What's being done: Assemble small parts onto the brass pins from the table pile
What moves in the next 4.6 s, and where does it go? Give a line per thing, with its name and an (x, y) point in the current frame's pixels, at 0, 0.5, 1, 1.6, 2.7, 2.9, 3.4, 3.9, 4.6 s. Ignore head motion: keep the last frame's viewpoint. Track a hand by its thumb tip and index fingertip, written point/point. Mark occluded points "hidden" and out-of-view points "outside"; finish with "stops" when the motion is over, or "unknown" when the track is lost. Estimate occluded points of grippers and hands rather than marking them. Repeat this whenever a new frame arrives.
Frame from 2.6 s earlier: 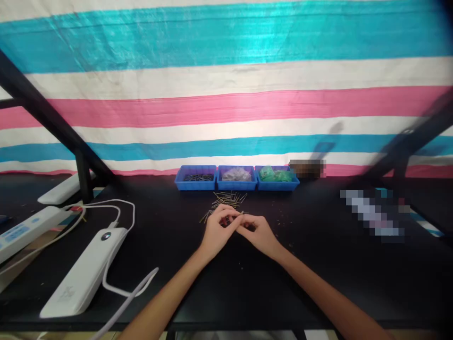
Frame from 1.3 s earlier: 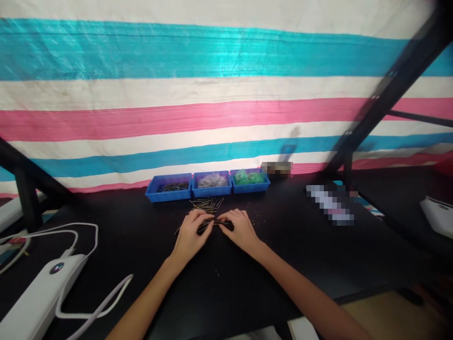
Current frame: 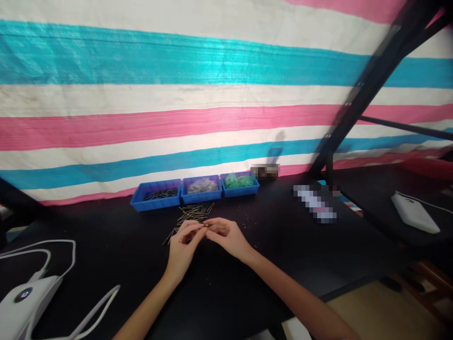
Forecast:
brass pin: (205, 225) (207, 226) (207, 233) (176, 205) hidden hidden hidden hidden hidden
left hand: (204, 231)/(205, 229) (204, 231)/(204, 228) (211, 239)/(212, 237) (177, 206)/(175, 201) (207, 232)/(205, 223) (206, 232)/(207, 230) (206, 230)/(206, 229) (209, 235)/(210, 234) (159, 193)/(148, 180)
right hand: (206, 234)/(204, 226) (210, 227)/(209, 228) (208, 233)/(206, 234) (218, 228)/(214, 225) (211, 227)/(210, 230) (207, 233)/(206, 233) (209, 232)/(208, 233) (211, 229)/(210, 232) (213, 231)/(209, 222)

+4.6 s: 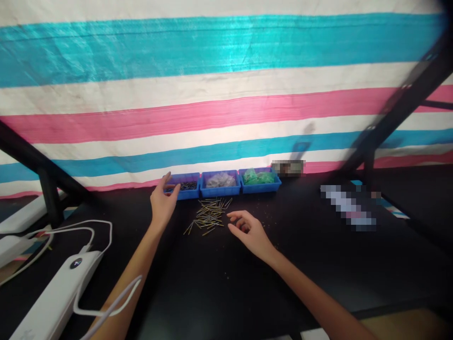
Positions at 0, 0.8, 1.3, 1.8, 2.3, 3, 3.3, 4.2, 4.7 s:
brass pin: hidden hidden hidden (218, 223) (223, 228) (227, 224) (225, 223) (200, 198) hidden
left hand: (180, 185)/(171, 172) (217, 229)/(213, 226) (217, 231)/(217, 228) (213, 227)/(215, 225) (221, 231)/(222, 229) (226, 228)/(228, 225) (222, 225)/(224, 225) (200, 201)/(201, 196) (206, 213)/(206, 205)
right hand: (231, 226)/(228, 217) (234, 227)/(230, 217) (228, 234)/(217, 225) (228, 235)/(220, 227) (229, 230)/(224, 228) (225, 231)/(222, 229) (227, 227)/(226, 229) (225, 235)/(221, 230) (228, 233)/(226, 223)

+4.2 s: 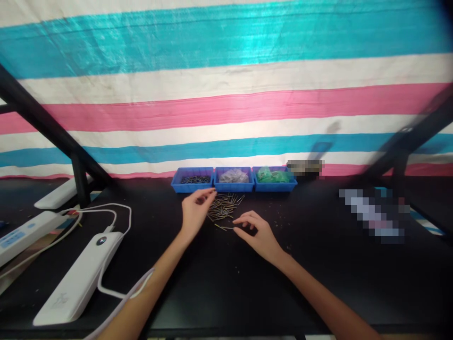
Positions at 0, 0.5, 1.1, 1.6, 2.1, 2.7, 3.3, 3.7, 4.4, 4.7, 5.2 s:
brass pin: (221, 228) (221, 228) (230, 221) (233, 222) (233, 223) (231, 224) (230, 221) (199, 177) hidden hidden hidden
brass pin: hidden hidden hidden hidden hidden hidden hidden (218, 225) (220, 224) (224, 223) (235, 225)
left hand: (215, 194)/(215, 189) (219, 206)/(219, 199) (226, 221)/(230, 219) (230, 224)/(234, 220) (238, 225)/(233, 224) (239, 230)/(237, 230) (231, 220)/(228, 222) (201, 178)/(197, 174) (222, 226)/(217, 224) (224, 224)/(220, 227) (235, 227)/(233, 227)

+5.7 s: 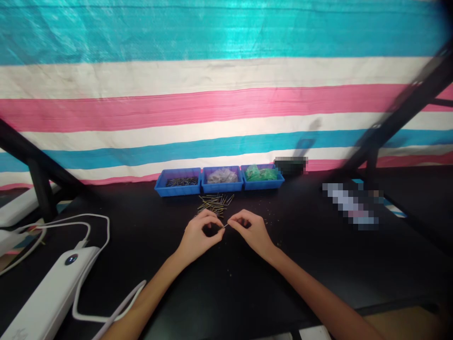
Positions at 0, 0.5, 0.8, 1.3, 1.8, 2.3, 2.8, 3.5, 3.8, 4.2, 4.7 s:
brass pin: (225, 225) (226, 226) (225, 225) (224, 231) (218, 219) hidden hidden hidden hidden hidden hidden
left hand: (223, 230)/(223, 227) (225, 227)/(225, 226) (223, 225)/(222, 224) (229, 235)/(230, 234) (217, 222)/(217, 222) (189, 189)/(184, 176) (203, 220)/(203, 221) (218, 229)/(218, 227) (220, 227)/(220, 225) (221, 225)/(220, 224) (225, 235)/(225, 234)
right hand: (230, 222)/(231, 224) (223, 233)/(224, 237) (225, 230)/(225, 233) (226, 231)/(224, 230) (235, 217)/(231, 215) (235, 220)/(230, 216) (235, 220)/(230, 216) (230, 224)/(225, 216) (228, 226)/(226, 225) (226, 231)/(224, 231) (226, 227)/(225, 227)

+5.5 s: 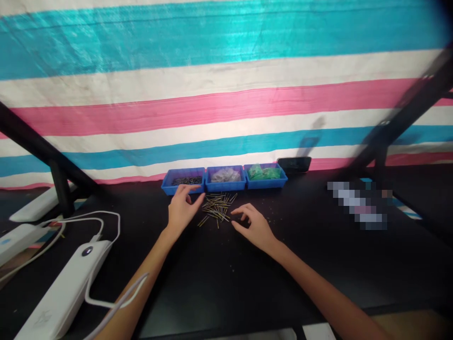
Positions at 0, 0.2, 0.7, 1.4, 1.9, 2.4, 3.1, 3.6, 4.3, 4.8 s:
brass pin: hidden hidden (215, 219) (226, 220) (228, 219) (227, 216) (229, 221) (183, 177) hidden hidden
left hand: (202, 195)/(198, 189) (215, 219)/(204, 221) (211, 219)/(213, 222) (223, 221)/(224, 222) (226, 220)/(225, 219) (225, 219)/(225, 216) (229, 226)/(229, 224) (184, 178)/(181, 174) (214, 224)/(216, 217) (222, 223)/(223, 221)
right hand: (235, 222)/(232, 216) (234, 226)/(232, 216) (235, 224)/(231, 216) (232, 222)/(229, 221) (229, 226)/(229, 226) (232, 220)/(229, 218) (232, 219)/(230, 219) (235, 217)/(230, 212) stops

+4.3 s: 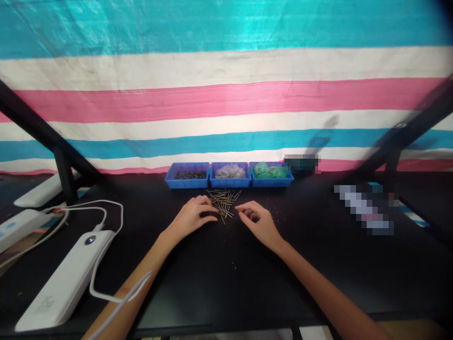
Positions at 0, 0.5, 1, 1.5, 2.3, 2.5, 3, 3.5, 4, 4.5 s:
brass pin: hidden (229, 217) (234, 219) (233, 213) (220, 201) (197, 176) hidden hidden hidden hidden
brass pin: hidden hidden hidden hidden hidden hidden hidden (221, 212) (221, 213) (233, 214)
left hand: (218, 220)/(219, 213) (226, 220)/(227, 218) (234, 219)/(232, 217) (230, 215)/(229, 214) (220, 204)/(220, 201) (197, 180)/(196, 176) (214, 215)/(208, 212) (218, 214)/(219, 209) (217, 213)/(216, 211) (231, 218)/(231, 217)
right hand: (242, 214)/(237, 210) (241, 215)/(234, 209) (232, 227)/(230, 228) (238, 215)/(236, 216) (234, 224)/(231, 220) (236, 222)/(233, 213) (239, 221)/(233, 213) (242, 218)/(235, 213) (240, 219)/(235, 213) (237, 217)/(231, 215)

